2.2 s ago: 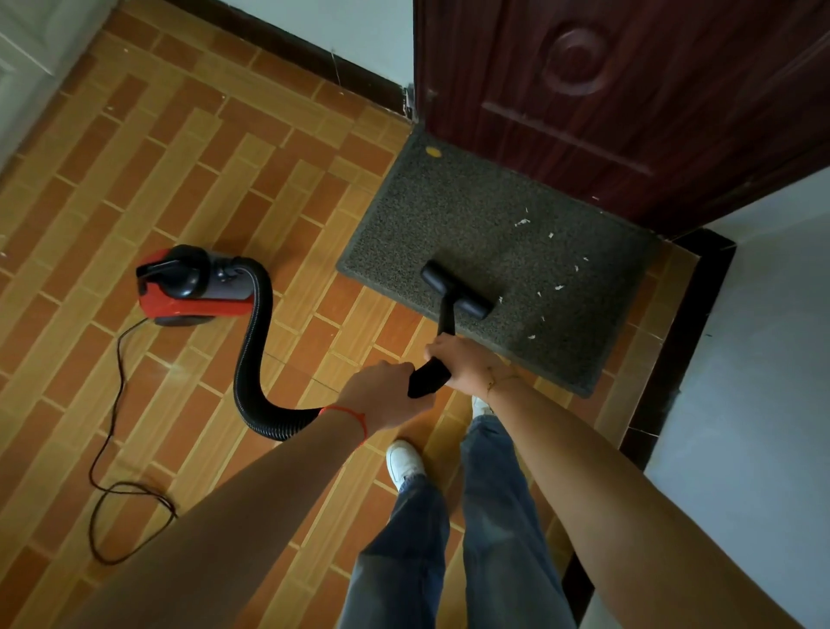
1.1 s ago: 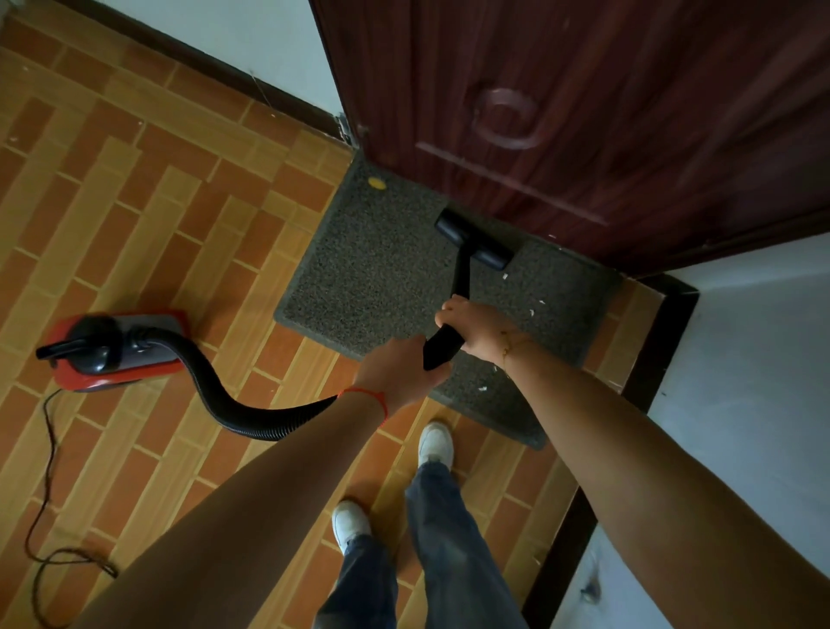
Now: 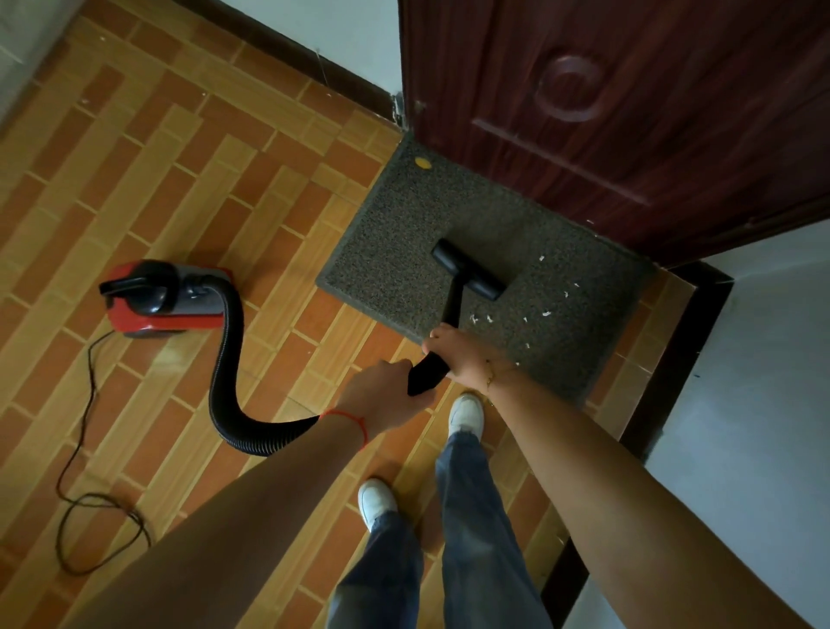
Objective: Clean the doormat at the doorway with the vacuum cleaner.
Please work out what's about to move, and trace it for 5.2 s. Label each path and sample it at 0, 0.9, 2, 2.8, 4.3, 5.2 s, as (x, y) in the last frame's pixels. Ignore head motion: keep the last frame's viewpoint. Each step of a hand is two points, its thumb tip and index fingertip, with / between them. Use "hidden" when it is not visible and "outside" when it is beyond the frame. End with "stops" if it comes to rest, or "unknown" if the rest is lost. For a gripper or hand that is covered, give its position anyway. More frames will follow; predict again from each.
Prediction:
vacuum cleaner with black wand and floor nozzle: (453, 305) (397, 404) (543, 211) (524, 245) (466, 376) (583, 228)
left hand: (433, 384)/(411, 386) (370, 495)/(349, 494) (535, 277)/(514, 287) (516, 316)/(494, 325) (453, 467)/(428, 466) (583, 297)/(558, 297)
right hand: (446, 357)/(434, 355) (393, 448)/(385, 447) (537, 268)/(523, 265) (513, 304)/(507, 303) (461, 425)/(453, 421) (574, 284)/(563, 282)

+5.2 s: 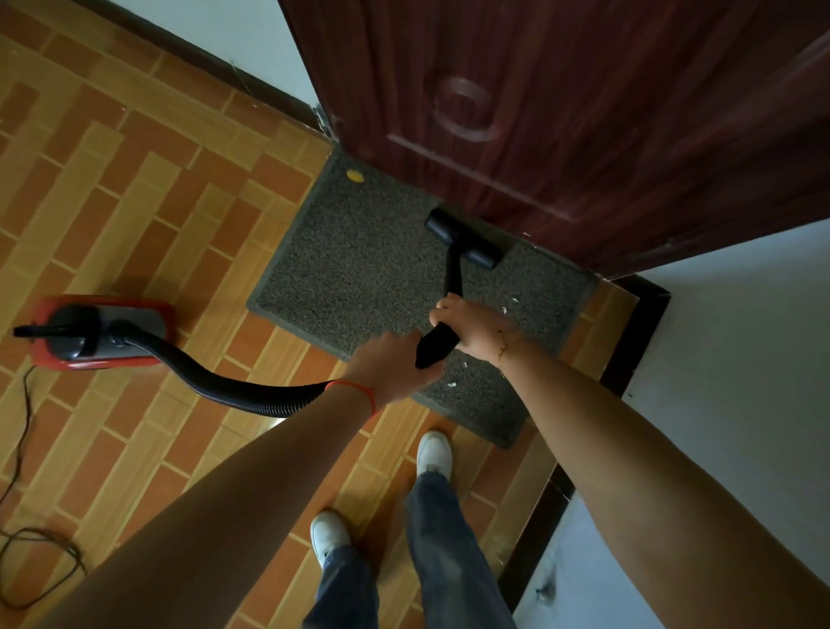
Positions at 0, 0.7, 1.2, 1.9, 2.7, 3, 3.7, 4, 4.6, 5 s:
vacuum cleaner with black wand and floor nozzle: (453, 275) (444, 299) (377, 420) (318, 529) (406, 424) (454, 358) (514, 278) (517, 287) (454, 362) (377, 430)
left hand: (441, 356)/(419, 355) (437, 380)/(411, 388) (358, 519)/(335, 517) outside/(261, 628) (387, 525)/(362, 521) (437, 451)/(411, 456) (510, 357)/(485, 363) (515, 370)/(488, 375) (441, 457)/(413, 459) (346, 532)/(324, 531)
right hand: (454, 330)/(443, 327) (443, 355)/(438, 355) (372, 473)/(373, 468) (312, 568)/(309, 570) (404, 471)/(397, 468) (449, 408)/(440, 405) (509, 331)/(502, 333) (508, 342)/(506, 345) (450, 418)/(443, 418) (371, 477)/(363, 471)

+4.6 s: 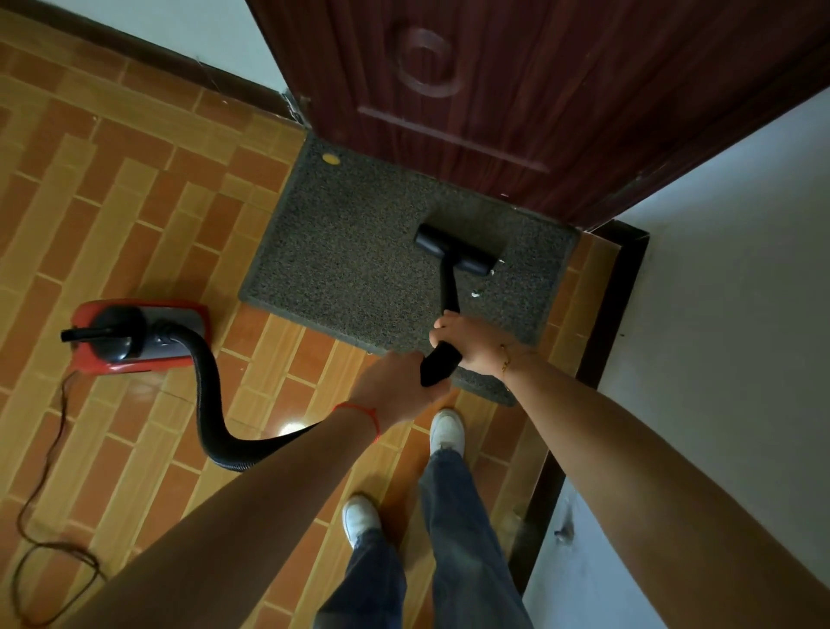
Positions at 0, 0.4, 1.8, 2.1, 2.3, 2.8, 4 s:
vacuum cleaner with black wand and floor nozzle: (449, 289) (382, 362) (432, 284) (459, 229) (469, 205) (456, 222) (328, 407)
left hand: (446, 374)/(419, 383) (363, 456)/(341, 461) (425, 368)/(403, 382) (455, 307)/(435, 325) (466, 280)/(445, 296) (454, 295)/(432, 310) (299, 503)/(279, 509)
right hand: (451, 348)/(444, 349) (381, 413)/(373, 409) (429, 339)/(425, 338) (458, 289)/(451, 292) (467, 265)/(461, 268) (458, 279)/(451, 281) (331, 451)/(321, 451)

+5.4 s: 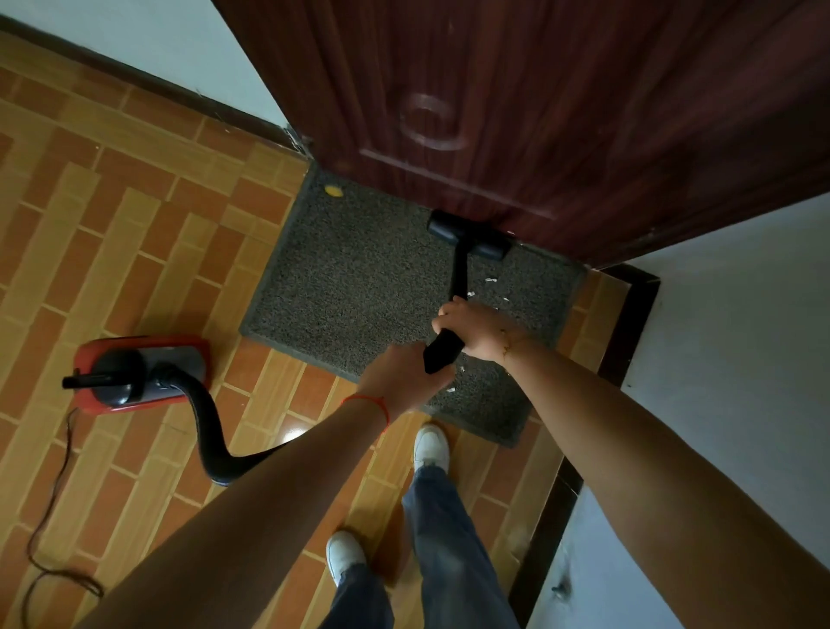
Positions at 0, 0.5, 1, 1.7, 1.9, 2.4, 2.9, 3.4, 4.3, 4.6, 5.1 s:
vacuum cleaner with black wand and floor nozzle: (459, 276) (440, 298) (383, 399) (305, 504) (310, 501) (370, 422) (432, 321) (453, 289) (356, 452) (331, 492) (359, 466)
left hand: (448, 364)/(429, 375) (427, 385)/(405, 397) (364, 497)/(342, 504) (260, 614)/(245, 620) (271, 609)/(255, 616) (345, 521)/(326, 521) (414, 411)/(393, 431) (443, 375)/(423, 390) (330, 554)/(308, 561) (296, 597)/(274, 600) (330, 572)/(311, 574)
right hand: (458, 334)/(446, 334) (435, 354)/(429, 355) (380, 452)/(375, 450) (303, 544)/(298, 538) (311, 540)/(304, 536) (372, 463)/(363, 463) (432, 371)/(421, 373) (453, 343)/(444, 345) (352, 495)/(350, 495) (328, 529)/(322, 528) (360, 507)/(352, 506)

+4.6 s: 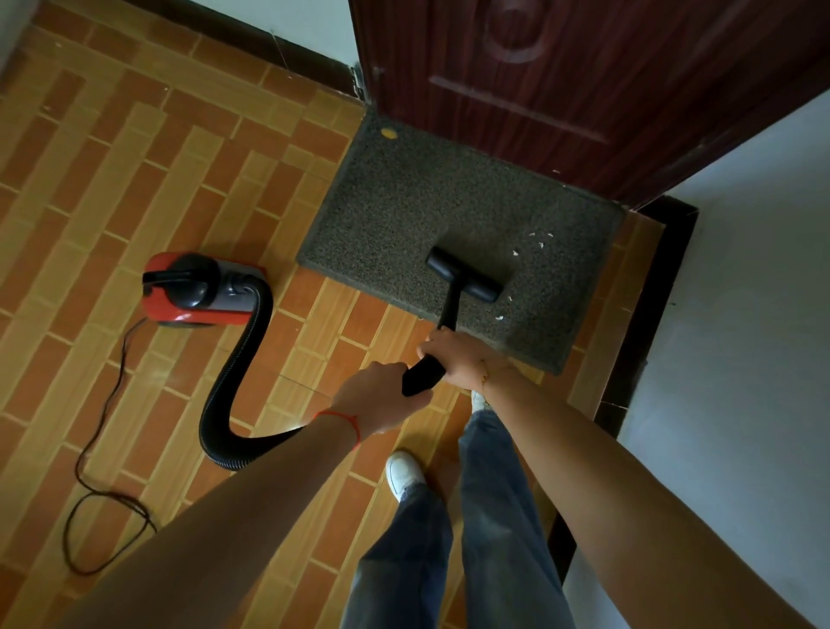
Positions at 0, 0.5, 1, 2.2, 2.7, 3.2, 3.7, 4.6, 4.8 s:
vacuum cleaner with black wand and floor nozzle: (450, 310) (473, 291) (539, 215) (551, 188) (475, 282) (431, 351) (468, 322) (579, 172) (589, 159)
left hand: (430, 385)/(405, 395) (458, 369)/(434, 378) (533, 284)/(509, 295) (547, 251)/(523, 261) (460, 354)/(437, 363) (408, 437)/(386, 440) (450, 398)/(425, 403) (578, 240)/(558, 248) (591, 220)/(565, 234)
right hand: (437, 358)/(431, 360) (464, 344)/(456, 344) (530, 273)/(519, 273) (543, 247)/(527, 247) (465, 329)/(452, 330) (419, 401)/(411, 400) (459, 365)/(448, 367) (573, 228)/(558, 230) (582, 216)/(569, 218)

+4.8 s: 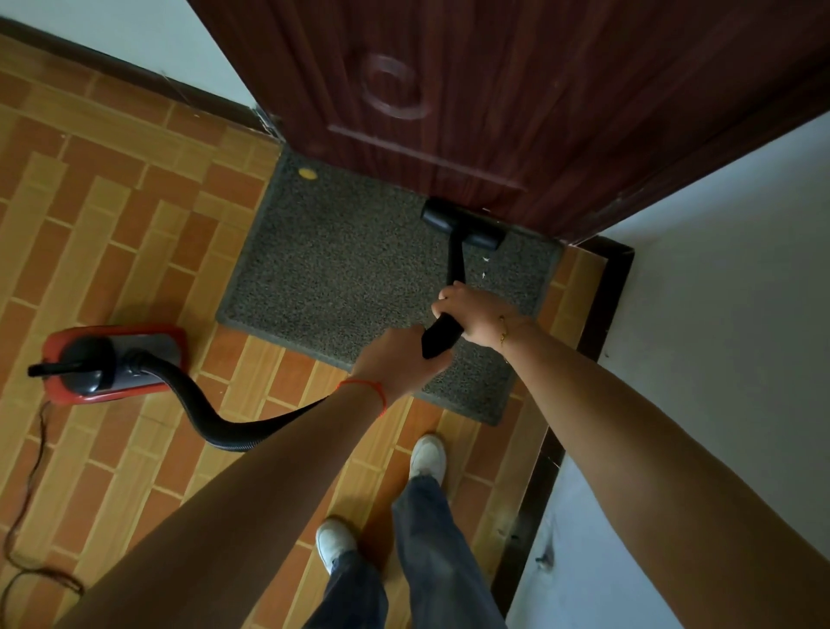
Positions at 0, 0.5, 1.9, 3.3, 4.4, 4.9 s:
vacuum cleaner with black wand and floor nozzle: (455, 262) (453, 286) (319, 534) (473, 289) (410, 383) (342, 489)
left hand: (447, 347)/(424, 358) (445, 369)/(421, 375) outside (463, 374)/(438, 378) (389, 476)/(364, 482) (304, 598)/(282, 597)
right hand: (460, 317)/(446, 320) (453, 339)/(447, 343) (318, 570)/(313, 565) (473, 345)/(461, 345) (404, 430)/(400, 432) (327, 530)/(330, 534)

